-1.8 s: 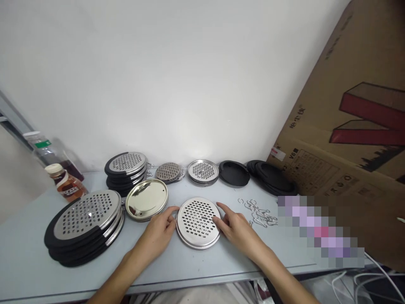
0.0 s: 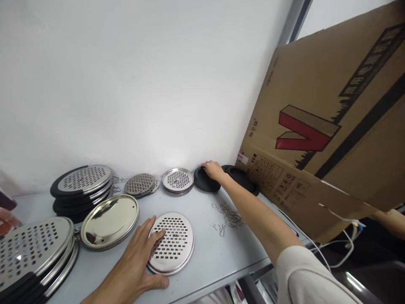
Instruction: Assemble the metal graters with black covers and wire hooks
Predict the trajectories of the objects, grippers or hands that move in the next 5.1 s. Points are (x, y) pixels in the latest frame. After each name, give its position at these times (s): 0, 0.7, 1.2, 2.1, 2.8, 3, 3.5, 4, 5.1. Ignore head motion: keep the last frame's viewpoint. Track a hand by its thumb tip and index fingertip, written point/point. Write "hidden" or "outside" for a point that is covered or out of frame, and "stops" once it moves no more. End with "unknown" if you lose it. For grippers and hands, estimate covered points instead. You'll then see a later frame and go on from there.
black plastic cover: hidden (214, 215) (207, 223) (193, 235) (195, 237) (195, 237) (196, 238) (190, 231) (175, 242)
left hand: (162, 273)/(165, 232) (163, 280)/(162, 237) (159, 275)/(158, 230) (161, 278)/(162, 231) (162, 269)/(161, 224) (159, 265)/(157, 223) (163, 265)/(162, 223) (161, 258)/(156, 221) (156, 239)/(161, 222)

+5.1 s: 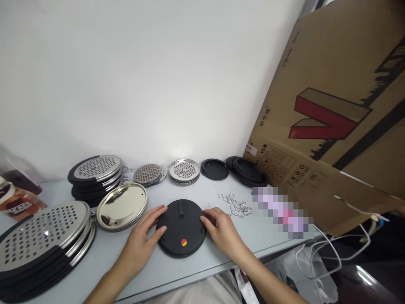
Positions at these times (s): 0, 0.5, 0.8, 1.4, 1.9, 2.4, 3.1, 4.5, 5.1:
wire hook: hidden hidden hidden (224, 192) (220, 189) (181, 209) (186, 198) (176, 203) (175, 203)
left hand: (163, 224)/(168, 209) (164, 224)/(168, 216) (163, 225)/(168, 217) (162, 226)/(167, 215) (161, 223)/(166, 213) (178, 208)/(183, 200) (170, 200)/(170, 197) (170, 200)/(170, 199) (168, 206)/(172, 202)
right hand: (202, 216)/(199, 217) (238, 195)/(233, 195) (235, 194)/(232, 196) (228, 197)/(229, 194) (224, 190)/(223, 191) (184, 211)/(181, 211) (186, 200)/(189, 199) (179, 205)/(180, 212) (182, 204)/(178, 209)

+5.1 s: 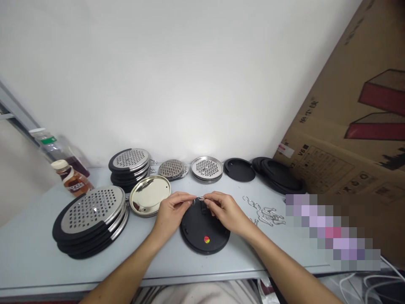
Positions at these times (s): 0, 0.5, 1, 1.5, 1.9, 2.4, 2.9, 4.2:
wire hook: (199, 199) (197, 207) (196, 208) (196, 209) (196, 209) (196, 206) (197, 208) (204, 192)
left hand: (192, 201)/(197, 198) (193, 204)/(196, 205) (195, 205)/(196, 201) (197, 206)/(199, 200) (195, 206)/(200, 203) (194, 205)/(199, 200) (195, 206)/(199, 204) (200, 193)/(205, 191)
right hand: (206, 200)/(202, 205) (202, 208)/(199, 215) (199, 210)/(204, 222) (199, 209)/(204, 225) (197, 214)/(200, 223) (200, 210)/(193, 211) (199, 210)/(203, 224) (209, 195)/(205, 193)

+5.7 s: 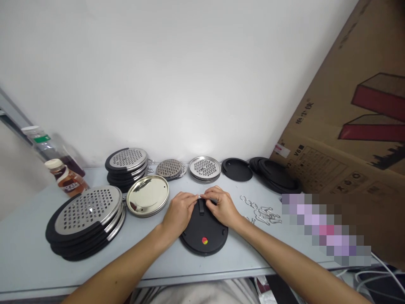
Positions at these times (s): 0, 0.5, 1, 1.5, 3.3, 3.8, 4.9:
black plastic cover: (204, 228) (204, 229) (204, 228) (206, 230) (56, 225) (48, 224) (48, 224)
left hand: (195, 200)/(203, 198) (197, 201)/(205, 201) (196, 200)/(206, 196) (213, 292)/(210, 224) (60, 199)/(57, 202) (125, 200)/(121, 197) (160, 195)/(159, 198)
right hand: (208, 200)/(198, 198) (208, 200)/(200, 201) (211, 199)/(203, 196) (210, 200)/(207, 192) (208, 202)/(208, 210) (211, 212)/(207, 208) (217, 225)/(209, 218)

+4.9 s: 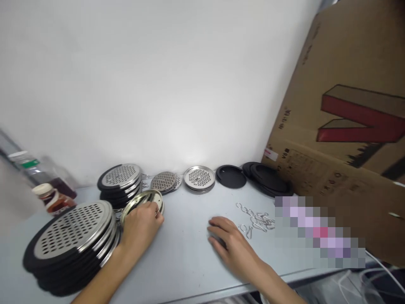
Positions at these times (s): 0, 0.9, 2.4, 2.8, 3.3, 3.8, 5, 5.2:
shiny gold-toned metal tray: (143, 205) (200, 229) (204, 235) (203, 232) (203, 231) (202, 231) (199, 233) (199, 233)
spiked metal mesh disc: (164, 181) (164, 181) (191, 221) (202, 231) (202, 228) (201, 228) (198, 232) (198, 232)
left hand: (155, 212)/(155, 215) (205, 257)/(206, 263) (195, 240)/(193, 201) (205, 257)/(204, 217) (207, 252)/(203, 216) (208, 251)/(203, 215) (201, 237)/(195, 207) (195, 223)/(191, 203)
right hand: (214, 238)/(206, 232) (227, 229)/(215, 216) (226, 229)/(215, 215) (226, 230)/(213, 219) (226, 231)/(212, 221) (226, 231)/(211, 221) (213, 200)/(207, 194) (205, 188)/(201, 189)

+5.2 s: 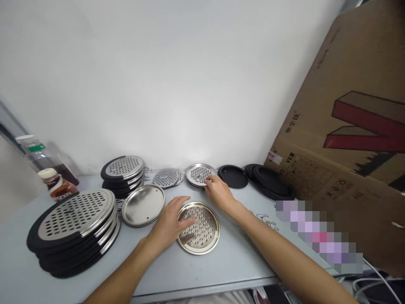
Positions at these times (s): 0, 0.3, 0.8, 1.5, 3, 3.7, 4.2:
shiny gold-toned metal tray: (199, 228) (199, 228) (199, 228) (199, 228) (196, 248) hidden hidden
perforated steel grater disc: (201, 175) (201, 174) (203, 174) (198, 222) (196, 223) (192, 219) (192, 219)
wire hook: hidden hidden hidden hidden (246, 228) (249, 231) (255, 244)
left hand: (196, 218)/(192, 198) (191, 209)/(189, 197) (176, 192)/(174, 181) (181, 215)/(179, 210) (189, 251)/(194, 215) (234, 230)/(242, 234) (245, 228)/(248, 227)
right hand: (207, 185)/(203, 186) (207, 184)/(204, 188) (224, 183)/(222, 182) (218, 214)/(216, 211) (207, 256)/(207, 214) (265, 241)/(251, 238) (273, 258)/(259, 246)

